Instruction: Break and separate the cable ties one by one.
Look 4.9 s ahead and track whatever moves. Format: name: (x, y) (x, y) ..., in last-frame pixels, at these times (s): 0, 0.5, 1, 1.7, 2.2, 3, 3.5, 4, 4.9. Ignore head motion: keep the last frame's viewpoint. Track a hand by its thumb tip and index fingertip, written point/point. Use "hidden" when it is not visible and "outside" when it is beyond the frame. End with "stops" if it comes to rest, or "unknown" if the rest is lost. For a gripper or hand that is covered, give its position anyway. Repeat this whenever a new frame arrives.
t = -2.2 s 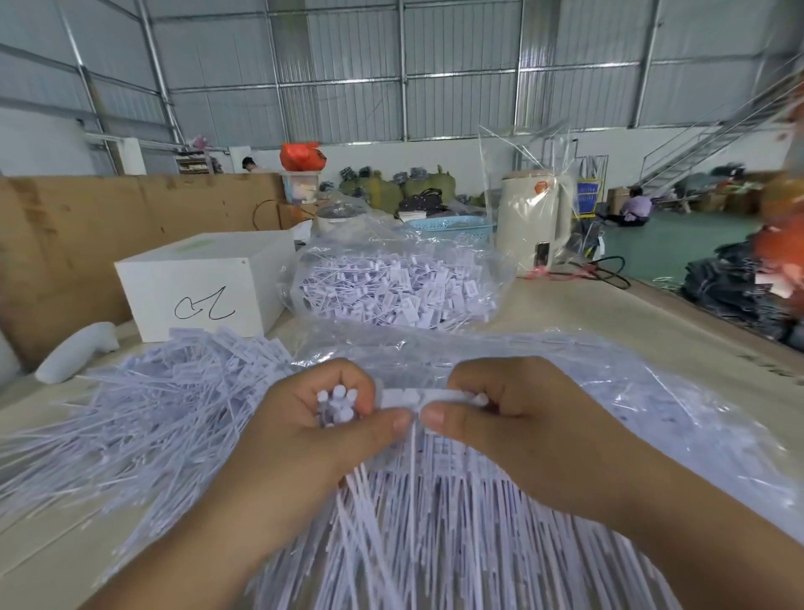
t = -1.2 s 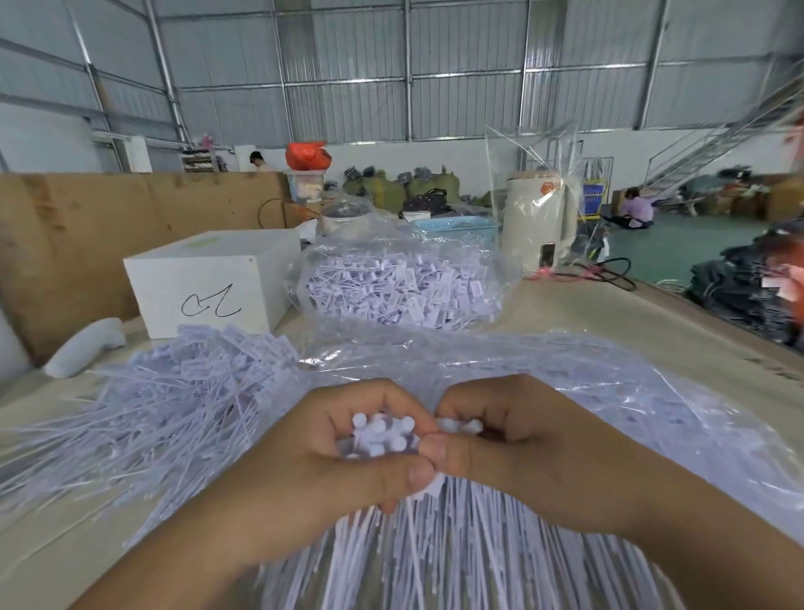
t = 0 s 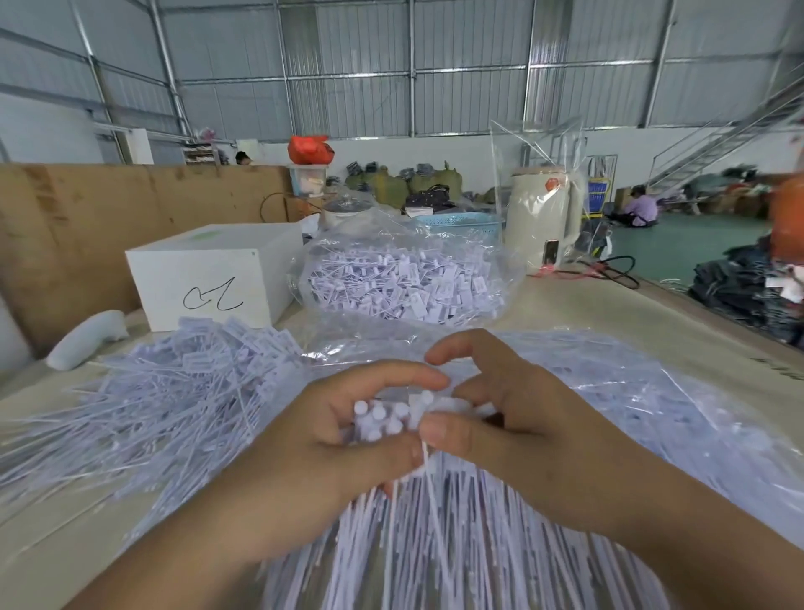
bunch of white cable ties: (396, 421) (393, 418) (374, 391) (389, 427) (390, 397) (378, 374) (425, 335) (253, 277) hidden
left hand: (428, 456)/(451, 398) (422, 456)/(419, 426) (417, 406)/(406, 389) (428, 471)/(436, 442) (444, 415)/(410, 409) (411, 406)/(405, 362) (426, 377)/(324, 284) (280, 302)/(295, 331) (385, 405)/(398, 410)
right hand: (422, 422)/(420, 365) (442, 404)/(491, 432) (500, 324)/(504, 350) (431, 426)/(435, 427) (437, 359)/(468, 406) (379, 439)/(385, 358) (388, 422)/(371, 416) (377, 435)/(379, 410) (439, 429)/(432, 398)

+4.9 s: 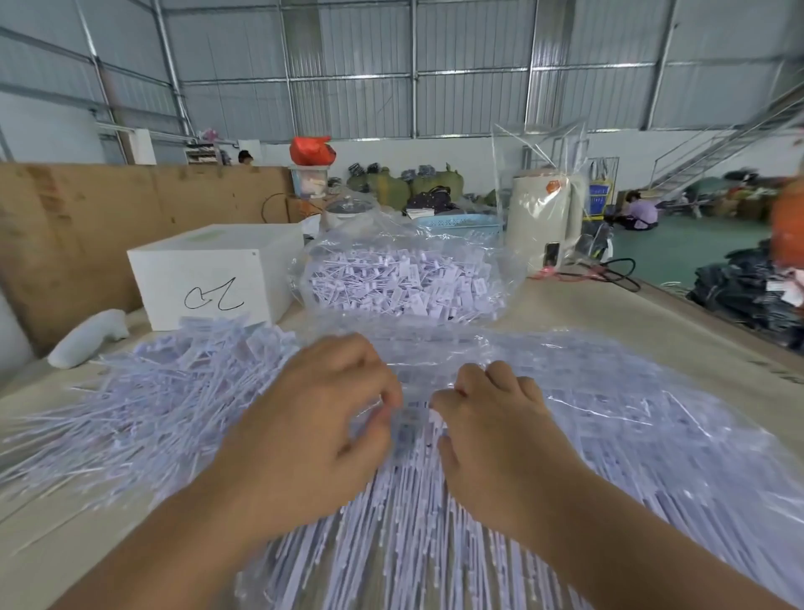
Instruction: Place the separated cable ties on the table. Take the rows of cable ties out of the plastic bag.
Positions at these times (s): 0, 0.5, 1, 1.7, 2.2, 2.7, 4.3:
row of joined white cable ties: hidden (436, 394) (427, 405) (390, 389) (331, 357) (388, 389) (468, 333)
left hand: (383, 406)/(396, 411) (361, 371)/(393, 378) (368, 421)/(395, 370) (369, 388)/(395, 369) (258, 312)/(251, 317) (336, 324)/(399, 355) (398, 362)/(423, 407)
right hand: (438, 430)/(430, 400) (463, 405)/(458, 391) (464, 421)/(460, 395) (428, 422)/(419, 416) (428, 434)/(446, 423) (387, 465)/(411, 477) (442, 346)/(398, 369)

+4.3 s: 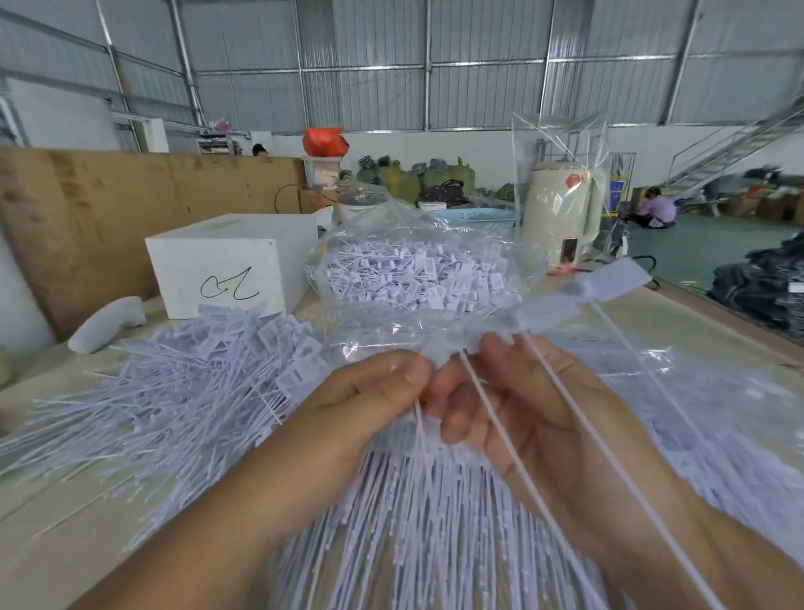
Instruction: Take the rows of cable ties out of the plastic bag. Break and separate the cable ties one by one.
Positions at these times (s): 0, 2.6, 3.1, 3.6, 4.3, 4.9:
row of joined white cable ties: (502, 327) hidden (460, 293) (468, 319) (449, 408) (436, 429)

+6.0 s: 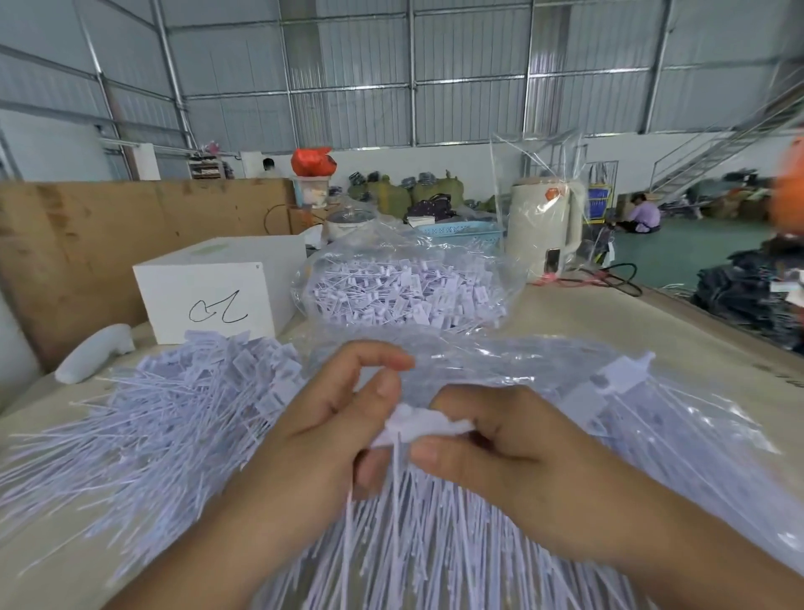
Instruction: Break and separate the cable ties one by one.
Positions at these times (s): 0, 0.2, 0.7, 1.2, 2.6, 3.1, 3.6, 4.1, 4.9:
row of joined white cable ties: (425, 425) (441, 434) (435, 443) (423, 406) (411, 441) (423, 392) (419, 414) (422, 423) (443, 437)
left hand: (393, 377)/(411, 385) (419, 425)/(425, 457) (427, 534)/(351, 509) (415, 433)/(358, 442) (423, 500)/(348, 483) (427, 410)/(364, 449) (417, 464)/(366, 463) (409, 429)/(413, 419) (427, 475)/(422, 477)
right hand: (405, 448)/(411, 463) (403, 461)/(426, 445) (418, 451)/(470, 468) (412, 426)/(425, 418) (434, 421)/(422, 384) (419, 395)/(443, 415) (430, 425)/(441, 446) (422, 440)/(440, 456) (435, 445)/(475, 439)

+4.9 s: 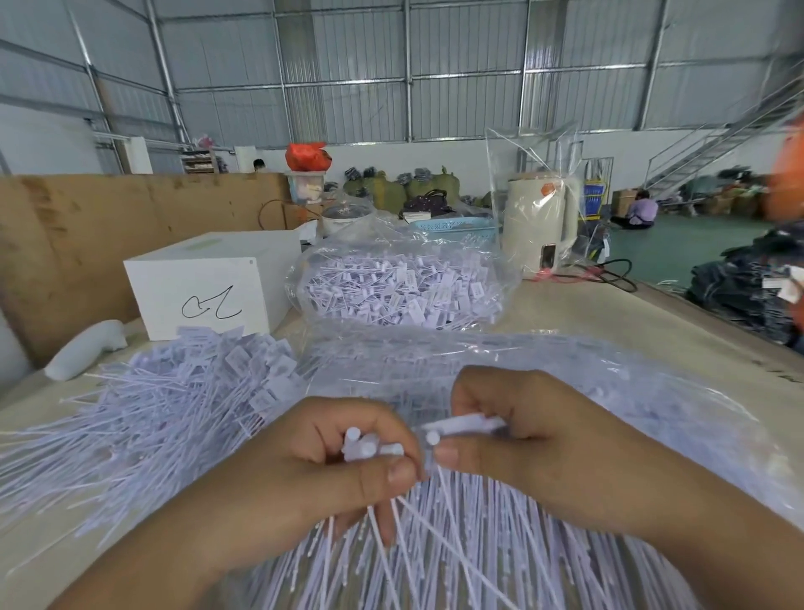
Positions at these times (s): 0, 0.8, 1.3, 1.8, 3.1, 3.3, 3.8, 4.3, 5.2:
row of joined white cable ties: (437, 433) (419, 415) (419, 434) (362, 389) (403, 396) (417, 389) (487, 322) (413, 433) (405, 366)
left hand: (421, 471)/(416, 473) (416, 464)/(436, 424) (414, 481)/(411, 465) (414, 405)/(403, 402) (422, 393)/(411, 386) (394, 378)/(391, 378) (341, 341)/(351, 352) (405, 457)/(446, 422) (386, 364)/(380, 371)
right hand: (429, 441)/(470, 434) (426, 416)/(445, 418) (413, 458)/(475, 463) (460, 336)/(484, 372) (409, 366)/(432, 429) (426, 403)/(458, 433) (465, 317)/(501, 378) (425, 457)/(416, 404) (414, 366)/(441, 419)

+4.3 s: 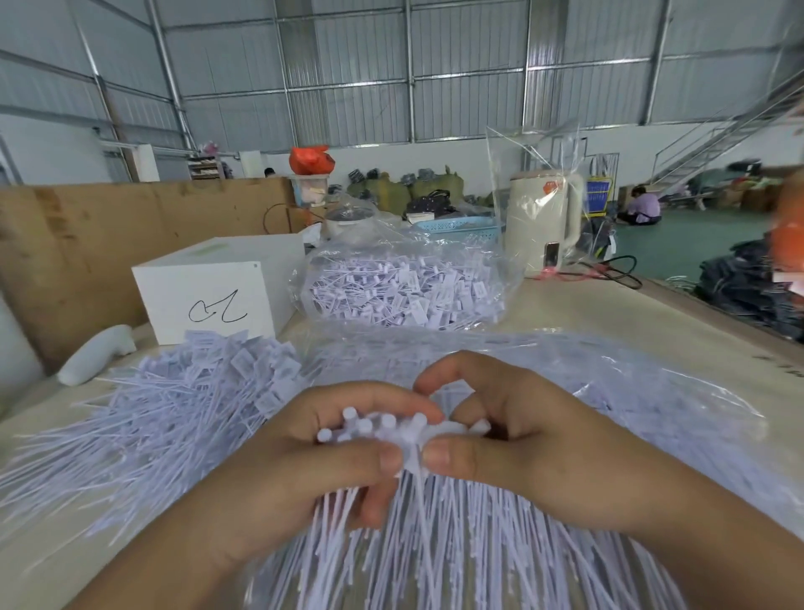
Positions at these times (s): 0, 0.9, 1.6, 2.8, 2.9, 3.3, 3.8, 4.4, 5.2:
row of joined white cable ties: (412, 431) (403, 365) (378, 453) (391, 414) (396, 387) (393, 402) (395, 438) (381, 397) (368, 398)
left hand: (403, 455)/(444, 420) (384, 364)/(379, 371) (376, 461)/(371, 453) (406, 450)/(387, 430) (408, 415)/(390, 401) (426, 436)/(417, 422) (424, 470)/(449, 443) (434, 412)/(436, 379) (436, 421)/(408, 385)
right hand: (424, 454)/(415, 403) (412, 365)/(439, 417) (369, 482)/(376, 486) (412, 406)/(470, 440) (412, 376)/(460, 429) (417, 405)/(412, 390) (417, 438)/(417, 448) (417, 378)/(444, 425) (455, 328)/(486, 384)

